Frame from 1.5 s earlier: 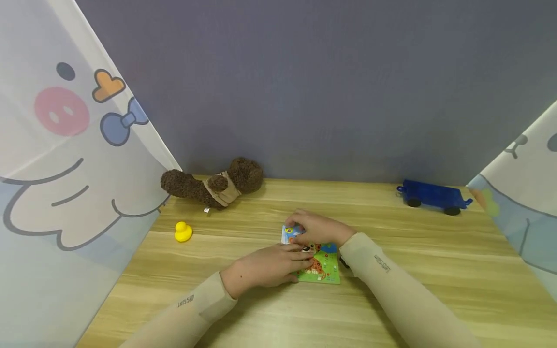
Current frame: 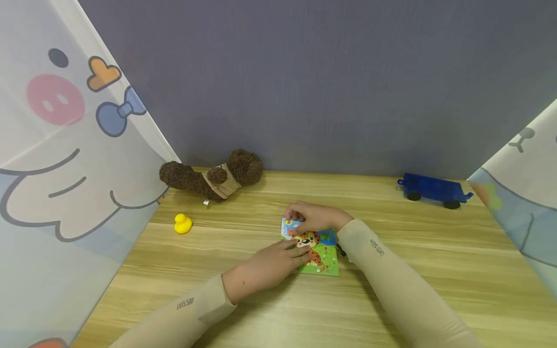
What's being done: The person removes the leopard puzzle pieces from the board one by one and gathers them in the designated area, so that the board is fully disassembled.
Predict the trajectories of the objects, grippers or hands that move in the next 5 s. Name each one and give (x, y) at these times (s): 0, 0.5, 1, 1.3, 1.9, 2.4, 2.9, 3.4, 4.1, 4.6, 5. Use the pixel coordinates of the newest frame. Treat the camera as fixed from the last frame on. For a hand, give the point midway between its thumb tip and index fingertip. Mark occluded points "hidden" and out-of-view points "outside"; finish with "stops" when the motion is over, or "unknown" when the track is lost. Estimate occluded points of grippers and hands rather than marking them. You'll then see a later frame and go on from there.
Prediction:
sky corner puzzle piece with yellow logo: (290, 226) (290, 226) (291, 227) (291, 226) (291, 227) (303, 221) (336, 209) (352, 228) stops
right hand: (289, 230) (289, 229) (289, 228) (290, 229) (290, 227) (303, 217) (338, 203) (352, 220) (351, 222) (349, 208) (334, 202)

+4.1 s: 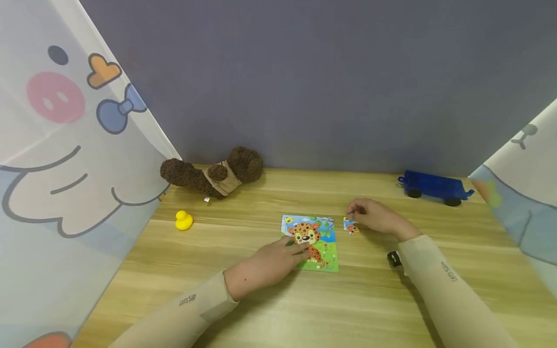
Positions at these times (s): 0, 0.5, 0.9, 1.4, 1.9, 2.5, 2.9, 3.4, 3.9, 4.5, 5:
right hand: (351, 219) (349, 206) (334, 200) (308, 214) (302, 223) (300, 231) (299, 231) (299, 230) (300, 228) (302, 225) (305, 219)

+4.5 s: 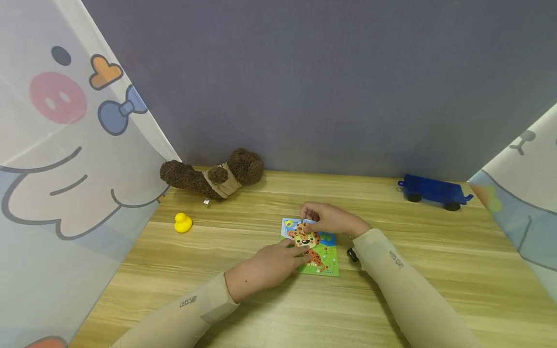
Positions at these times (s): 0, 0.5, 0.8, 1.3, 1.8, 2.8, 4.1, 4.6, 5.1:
puzzle piece with leopard forehead: (306, 225) (307, 225) (315, 216) (335, 212) (359, 217) (370, 230) stops
right hand: (302, 228) (306, 222) (313, 211) (334, 206) (360, 210) (368, 226) (368, 225) (370, 224) (362, 213)

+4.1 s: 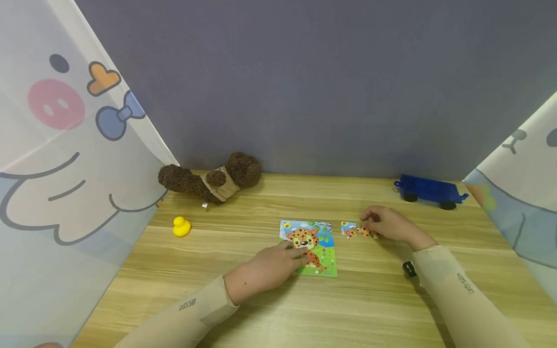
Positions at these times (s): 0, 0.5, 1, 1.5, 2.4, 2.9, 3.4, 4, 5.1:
right hand: (365, 226) (367, 225) (359, 214) (339, 210) (316, 231) (317, 234) stops

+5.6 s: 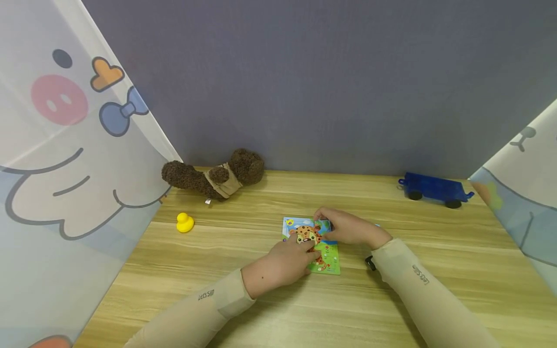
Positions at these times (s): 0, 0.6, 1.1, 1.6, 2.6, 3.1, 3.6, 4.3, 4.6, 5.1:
corner puzzle piece with tree and water: (325, 227) (327, 226) (339, 215) (371, 213) (396, 231) (395, 232) stops
left hand: (317, 270) (317, 270) (317, 270) (316, 269) (317, 269) (317, 270) (317, 269) (313, 250) (295, 241) (288, 239)
right hand: (317, 233) (321, 225) (337, 211) (369, 208) (395, 226) (396, 229) (396, 225) (352, 218) (316, 229) (295, 236)

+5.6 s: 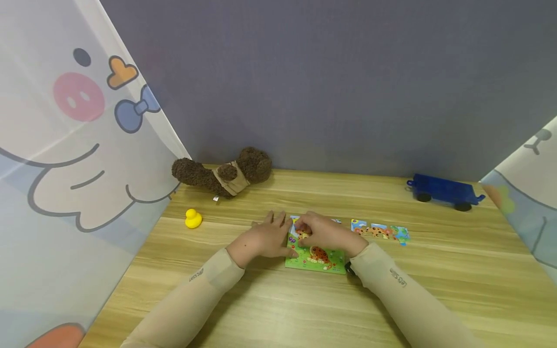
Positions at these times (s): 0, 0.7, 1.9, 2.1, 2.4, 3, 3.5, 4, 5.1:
edge puzzle piece with flowers and leopard cheek: (296, 240) (296, 239) (297, 239) (296, 239) (297, 238) (298, 238) (298, 237) (302, 227) (366, 237)
right hand: (296, 241) (296, 244) (295, 244) (295, 242) (295, 240) (295, 239) (294, 238) (299, 227) (364, 235)

